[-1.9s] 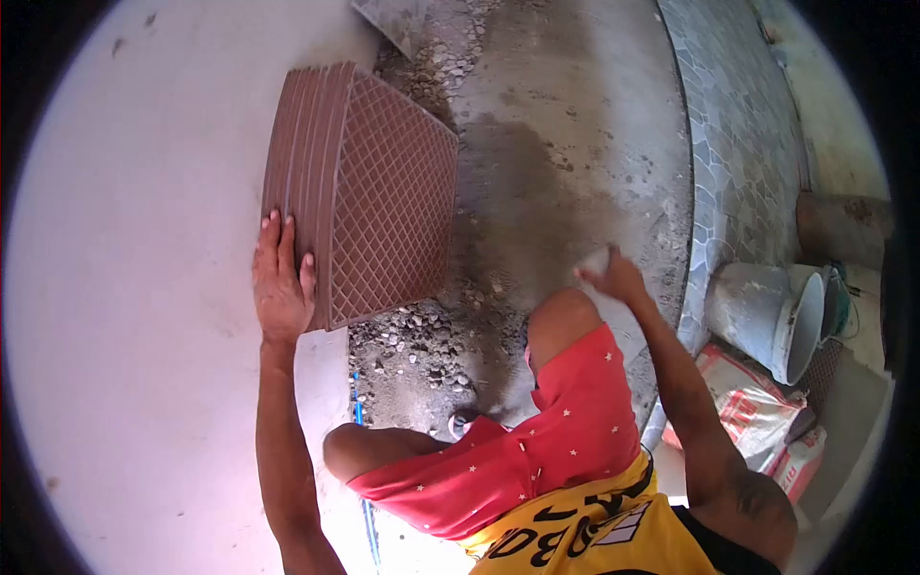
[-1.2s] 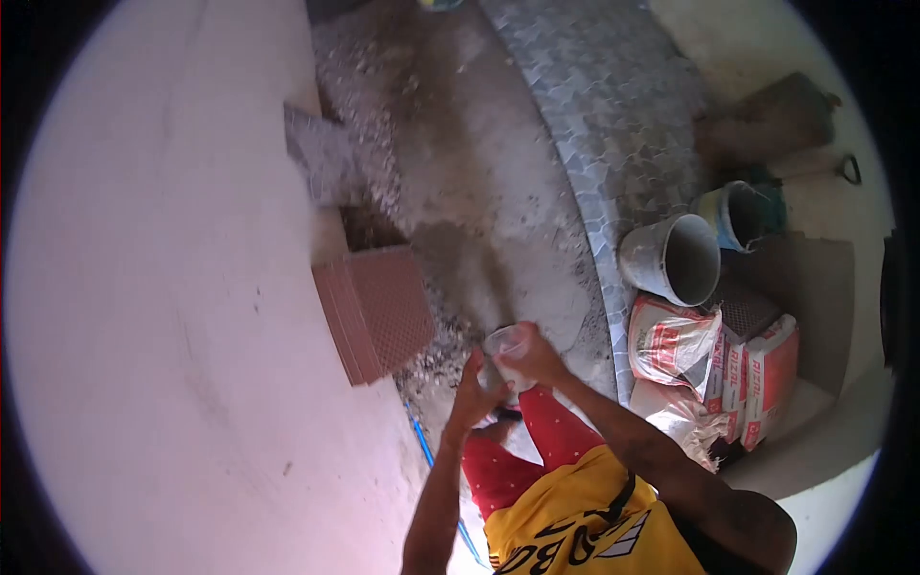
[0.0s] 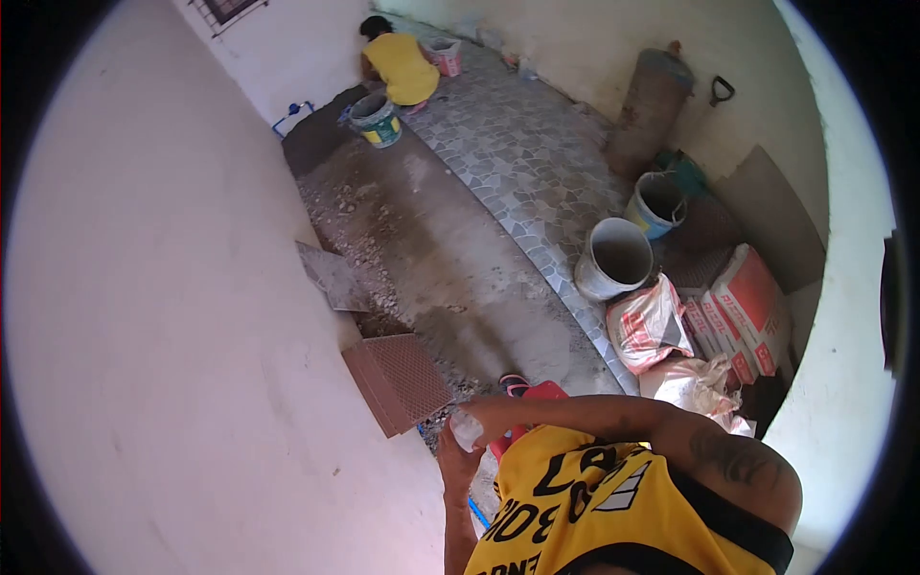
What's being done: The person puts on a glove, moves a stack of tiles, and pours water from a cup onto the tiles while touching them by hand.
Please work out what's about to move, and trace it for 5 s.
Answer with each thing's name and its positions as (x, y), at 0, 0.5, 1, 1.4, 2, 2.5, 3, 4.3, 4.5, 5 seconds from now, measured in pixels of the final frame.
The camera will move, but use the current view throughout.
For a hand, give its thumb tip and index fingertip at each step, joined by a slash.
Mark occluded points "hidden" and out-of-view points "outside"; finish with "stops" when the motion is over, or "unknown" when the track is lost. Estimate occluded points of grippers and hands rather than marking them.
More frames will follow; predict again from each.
clear plastic cup: (466, 428) (496, 392) (467, 369) (573, 291) (630, 262) (614, 247) (614, 247) hidden hidden hidden
teal cloth: (683, 171) (683, 171) (683, 171) (683, 171) (683, 171) (683, 171) (683, 171) (683, 171) (686, 172) (702, 152)
left hand: (481, 442)/(454, 418) (525, 411)/(497, 374) (504, 375)/(480, 334) (452, 422)/(430, 408) (437, 313)/(427, 315) (439, 205)/(436, 213) (467, 196)/(463, 203) (568, 117)/(558, 121) (571, 118)/(562, 121) (587, 100)/(578, 104)
right hand: (478, 447)/(462, 409) (506, 399)/(523, 372) (502, 343)/(508, 335) (596, 268)/(620, 260) (634, 229)/(664, 233) (628, 224)/(630, 239) (611, 271)/(609, 286) (689, 168)/(696, 174) (687, 169)/(695, 174) (717, 155)/(718, 160)

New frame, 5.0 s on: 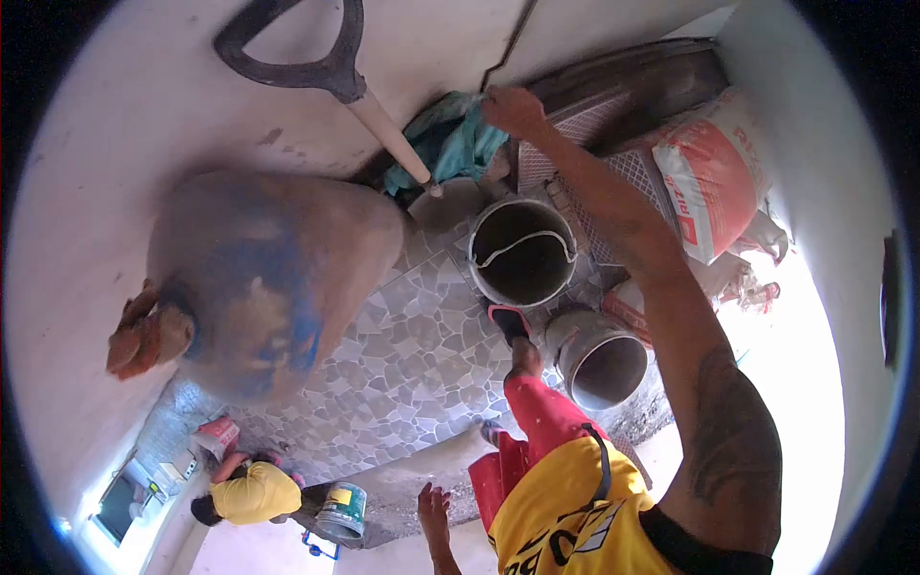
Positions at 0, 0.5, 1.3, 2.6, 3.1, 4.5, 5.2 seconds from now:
teal cloth: (453, 137) (701, 227) (569, 497) outside outside outside outside
left hand: (437, 492)/(431, 485) (422, 453)/(415, 438) (560, 463)/(566, 457) outside outside outside outside
right hand: (484, 105)/(488, 98) (858, 192)/(824, 143) (615, 565)/(613, 561) outside outside outside outside

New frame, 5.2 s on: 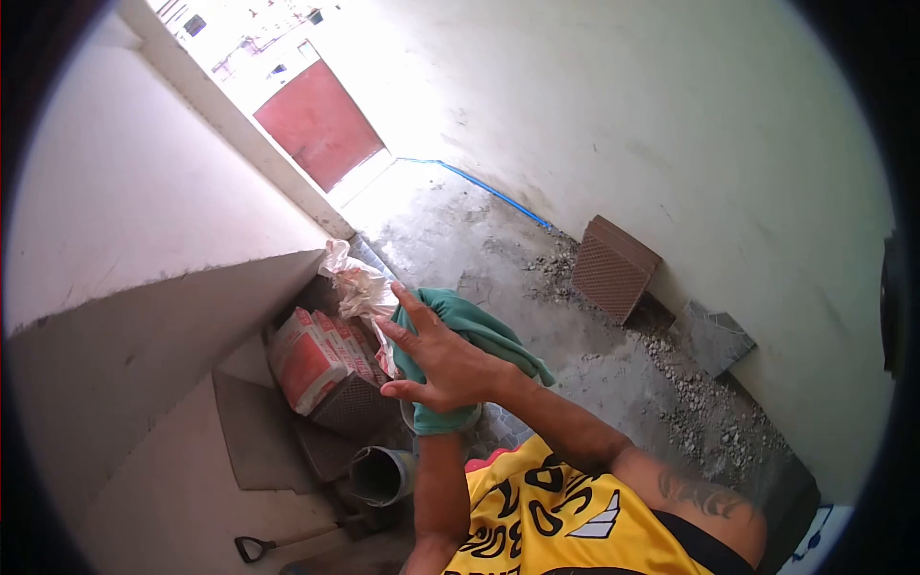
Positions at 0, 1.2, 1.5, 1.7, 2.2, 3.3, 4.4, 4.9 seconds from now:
teal cloth: (460, 338) (445, 262) (453, 255) (461, 265) (454, 272) (435, 254) (399, 181) (385, 183)
left hand: (476, 332)/(474, 312) (453, 242)/(448, 225) (481, 246)/(477, 237) (487, 253)/(483, 249) (476, 252)/(472, 257) (434, 232)/(436, 241) (397, 165)/(400, 166) (389, 164)/(390, 171)
right hand: (390, 394)/(382, 317) (469, 309)/(474, 283) (466, 275)/(452, 255) (472, 277)/(465, 268) (471, 281)/(467, 276) (428, 263)/(428, 258) (403, 172)/(400, 169) (392, 172)/(396, 171)

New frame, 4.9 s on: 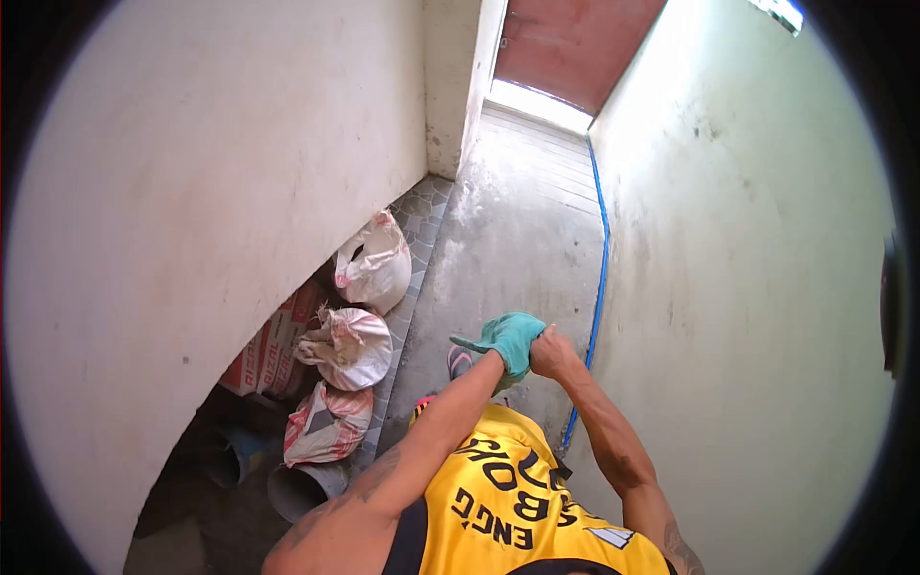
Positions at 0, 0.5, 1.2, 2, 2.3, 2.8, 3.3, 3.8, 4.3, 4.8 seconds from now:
teal cloth: (507, 342) (485, 271) (456, 334) (426, 476) (422, 514) (433, 543) outside outside outside outside
left hand: (549, 332)/(539, 334) (505, 265)/(498, 261) (465, 321)/(448, 324) (412, 452)/(401, 459) (398, 506)/(392, 516) (418, 559)/(413, 568) outside outside outside outside
right hand: (534, 352)/(541, 349) (490, 281)/(480, 259) (456, 325)/(425, 297) (401, 457)/(396, 463) (398, 498)/(395, 501) (404, 526)/(401, 525) outside outside outside outside

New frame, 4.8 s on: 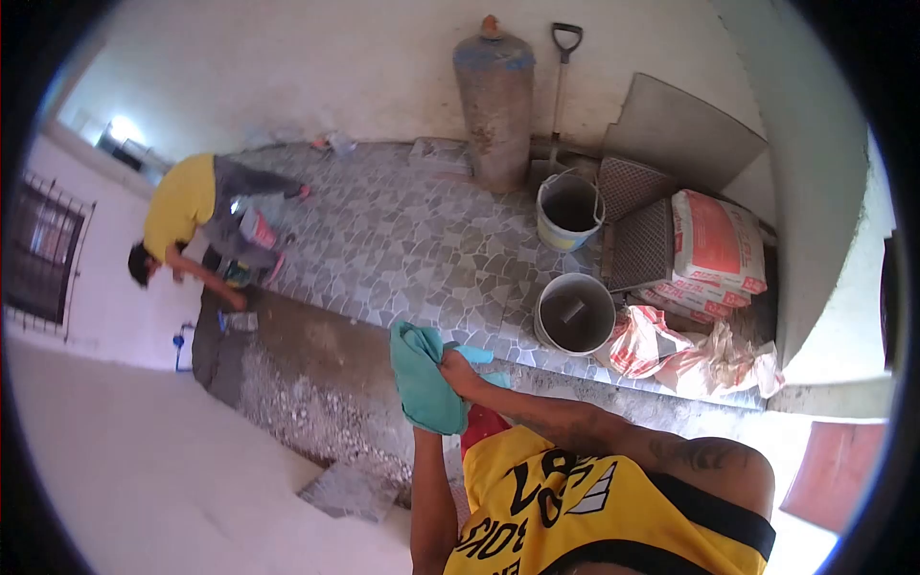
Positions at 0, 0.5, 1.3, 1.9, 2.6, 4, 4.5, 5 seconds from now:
teal cloth: (428, 377) (404, 281) (419, 182) (436, 133) (452, 110) (450, 121) (452, 128) (455, 118)
left hand: (434, 363)/(419, 342) (376, 255)/(374, 235) (419, 123)/(418, 113) (418, 77)/(421, 68) (456, 54)/(462, 45) (440, 59)/(446, 57) (431, 73)/(437, 67) (432, 75)/(437, 69)
right hand: (422, 357)/(428, 355) (408, 208)/(388, 220) (384, 133)/(396, 128) (407, 56)/(420, 71) (462, 22)/(457, 41) (466, 57)/(475, 65) (435, 71)/(435, 74) (432, 55)/(435, 58)

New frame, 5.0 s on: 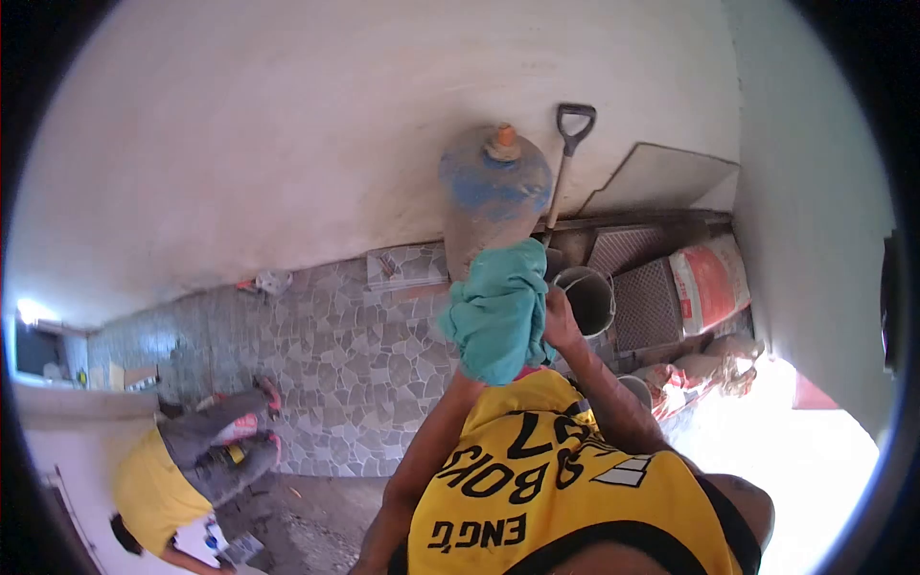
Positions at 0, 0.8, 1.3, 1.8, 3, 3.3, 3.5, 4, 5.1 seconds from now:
teal cloth: (499, 310) (456, 183) (470, 182) (477, 164) stops
left hand: (516, 323)/(513, 300) (410, 156)/(421, 164) (420, 200)/(419, 208) (467, 249)/(463, 252) (604, 350)/(596, 349) (577, 346)/(572, 344) (565, 333)/(566, 335) (574, 318)/(567, 318) (508, 335)/(502, 339)
right hand: (522, 300)/(516, 293) (476, 145)/(490, 129) (539, 191)/(549, 191) (485, 420)/(477, 422) (424, 412)/(419, 409) (418, 387)/(413, 388) (426, 408)/(421, 406) (444, 425)/(440, 414) (573, 490)/(566, 489)

